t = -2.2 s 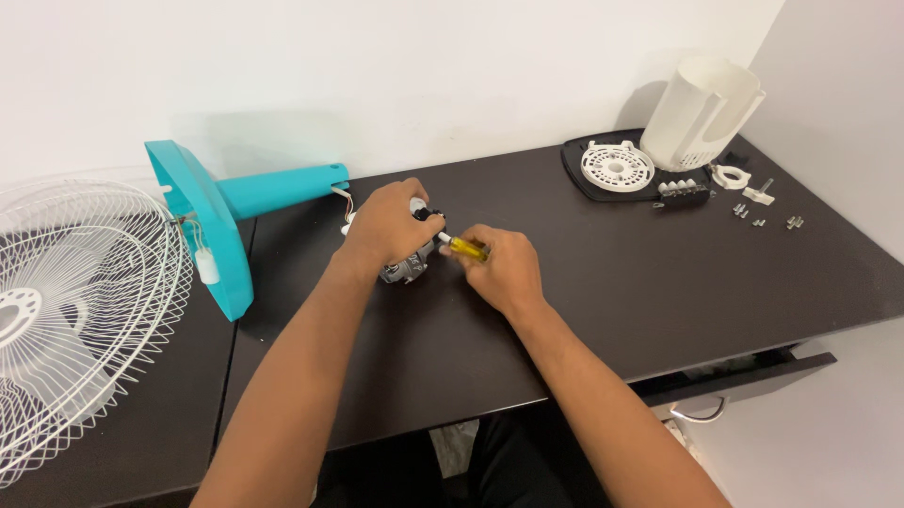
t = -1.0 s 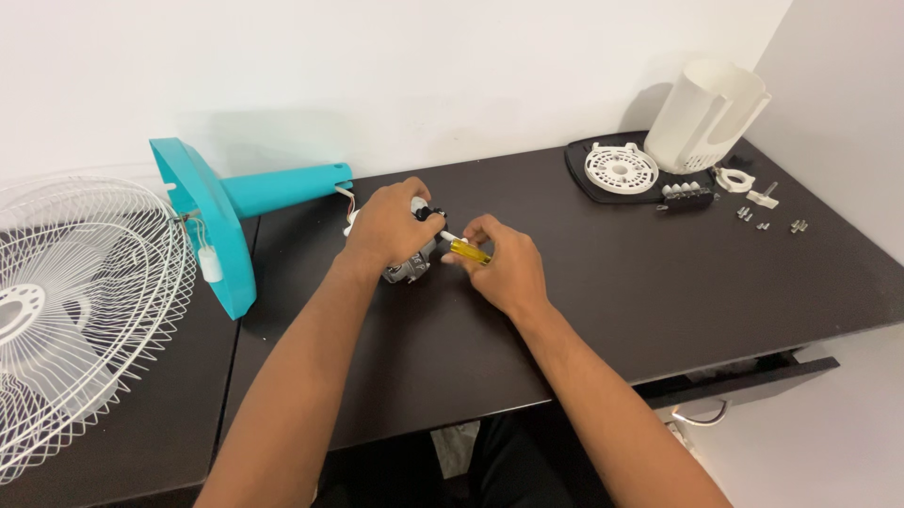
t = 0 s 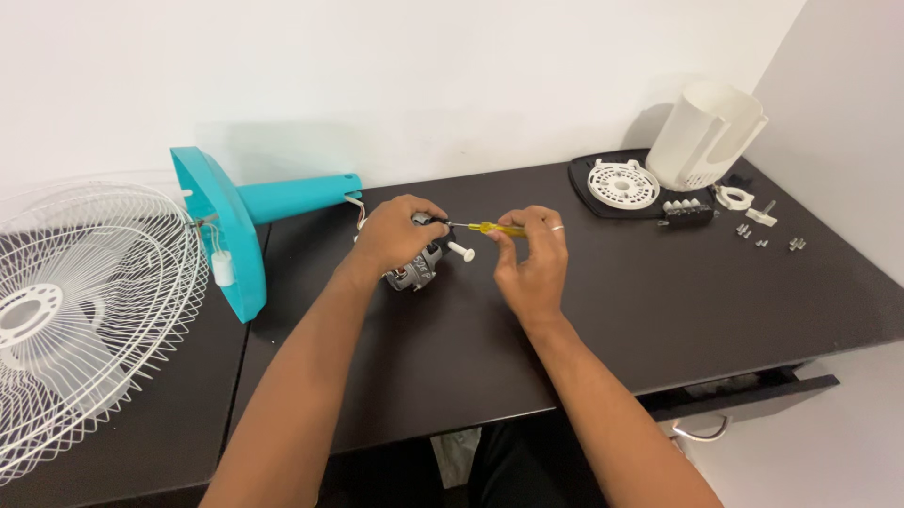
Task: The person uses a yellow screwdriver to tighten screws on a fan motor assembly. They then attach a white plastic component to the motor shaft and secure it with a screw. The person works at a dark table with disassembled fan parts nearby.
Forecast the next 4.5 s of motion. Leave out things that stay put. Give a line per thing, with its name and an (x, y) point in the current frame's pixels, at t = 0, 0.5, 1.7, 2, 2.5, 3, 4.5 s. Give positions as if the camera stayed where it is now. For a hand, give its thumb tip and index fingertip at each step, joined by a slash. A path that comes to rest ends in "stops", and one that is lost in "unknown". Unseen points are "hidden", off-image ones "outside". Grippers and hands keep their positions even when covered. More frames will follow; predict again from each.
yellow screwdriver: (489, 227) (488, 230) (479, 241) (478, 239) (477, 244) (485, 245) (485, 241)
right hand: (494, 227)/(505, 221) (484, 230)/(501, 226) (467, 237)/(480, 237) (469, 241)/(481, 225) (466, 239)/(474, 238) (472, 235)/(481, 239) (471, 234)/(488, 236)

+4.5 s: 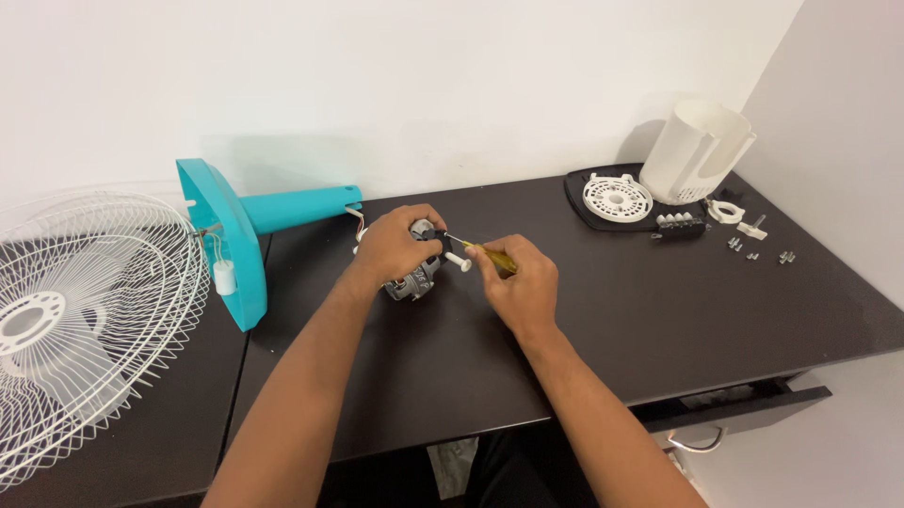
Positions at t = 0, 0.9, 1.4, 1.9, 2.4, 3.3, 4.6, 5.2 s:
right hand: (471, 246)/(488, 248) (466, 255)/(487, 252) (469, 251)/(479, 244) (462, 254)/(476, 244) (459, 257)/(481, 245) (462, 255)/(477, 241) (463, 259)/(473, 249) (468, 253)/(470, 253)

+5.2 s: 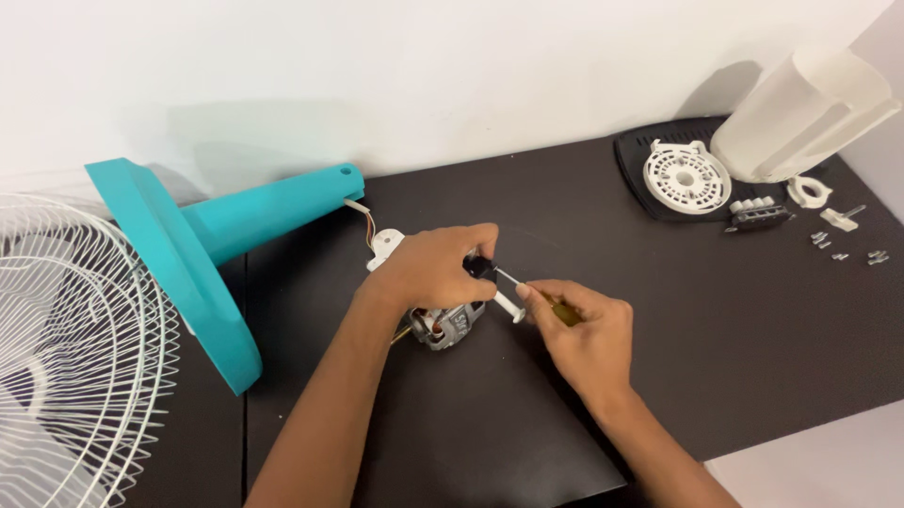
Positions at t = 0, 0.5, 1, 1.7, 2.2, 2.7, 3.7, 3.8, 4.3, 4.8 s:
yellow screwdriver: (548, 302) (521, 292) (561, 277) (482, 227) (495, 250) stops
fan motor assembly: (446, 313) (444, 313) (440, 317) (399, 286) (372, 271) stops
left hand: (485, 292)/(476, 264) (487, 297)/(477, 263) (483, 321)/(495, 245) (398, 325)/(399, 274) (358, 314)/(336, 294) (362, 349)/(349, 340) (375, 353)/(340, 331) (370, 354)/(343, 330) (356, 347)/(339, 348) (334, 335)/(335, 334)
right hand: (526, 287)/(526, 283) (527, 289)/(521, 307) (551, 280)/(553, 263) (479, 266)/(477, 247) (450, 273)/(431, 236) (442, 275)/(431, 247) (438, 274)/(424, 257) (437, 275)/(423, 258) (435, 279)/(423, 276) (425, 292)/(419, 285)

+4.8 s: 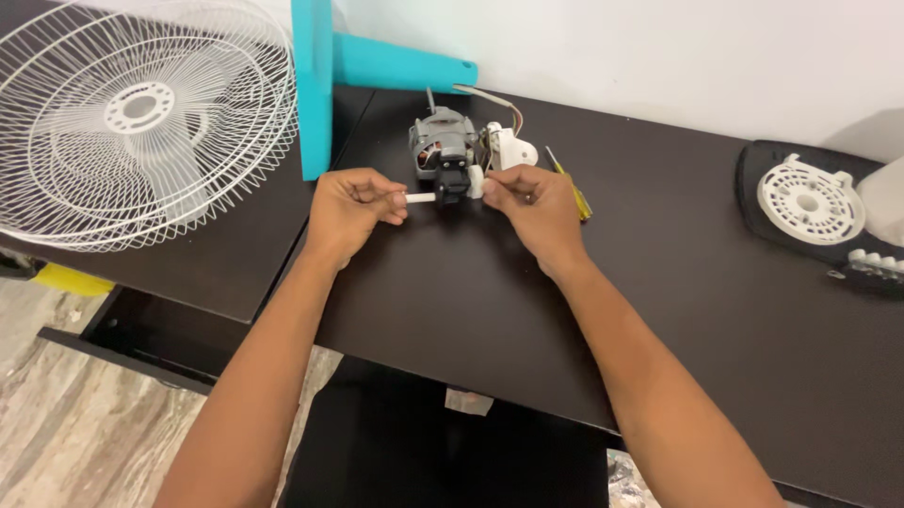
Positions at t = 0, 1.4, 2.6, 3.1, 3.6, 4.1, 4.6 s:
left hand: (401, 195)/(402, 193) (420, 195)/(414, 190) (397, 186)/(424, 189) (395, 197)/(424, 186) (423, 198)/(422, 186) (409, 200)/(405, 182) (400, 183)/(394, 188)
right hand: (487, 187)/(485, 181) (483, 179)/(502, 159) (472, 192)/(499, 155) (474, 190)/(502, 158) (476, 187)/(500, 153) (488, 174)/(502, 155) (506, 154)/(504, 156)

